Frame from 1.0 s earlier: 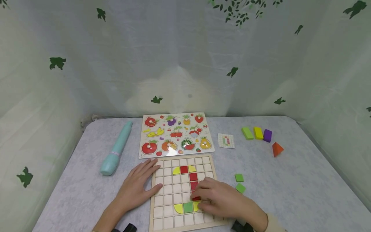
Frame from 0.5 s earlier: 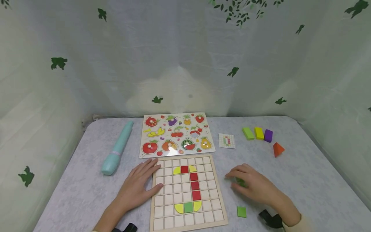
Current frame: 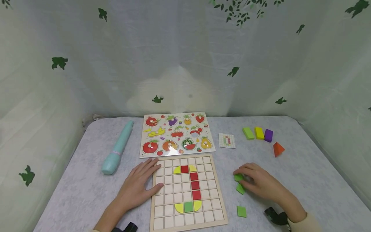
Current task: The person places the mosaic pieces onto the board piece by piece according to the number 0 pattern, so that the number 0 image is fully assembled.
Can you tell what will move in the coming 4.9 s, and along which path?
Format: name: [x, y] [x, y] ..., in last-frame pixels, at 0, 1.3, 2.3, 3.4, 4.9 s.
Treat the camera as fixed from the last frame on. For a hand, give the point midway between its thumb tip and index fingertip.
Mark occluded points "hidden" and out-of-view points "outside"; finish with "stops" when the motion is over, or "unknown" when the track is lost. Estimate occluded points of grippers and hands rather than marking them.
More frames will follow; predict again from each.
green square mosaic tile: [238, 177] [178, 198] stops
green square mosaic tile: [240, 189] [240, 189] [240, 189] [211, 178] [177, 188]
right hand: [230, 179] [171, 200] [224, 187] [204, 180] [194, 188]

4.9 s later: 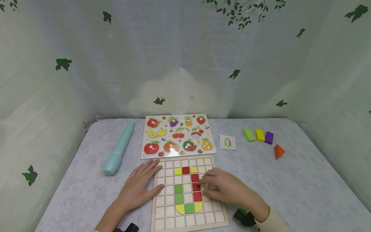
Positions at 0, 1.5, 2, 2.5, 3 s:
green square mosaic tile: [243, 211] [236, 202] [209, 191] [182, 189] [179, 184]
right hand: [195, 189] [227, 204] [201, 193] [175, 191] [172, 185]

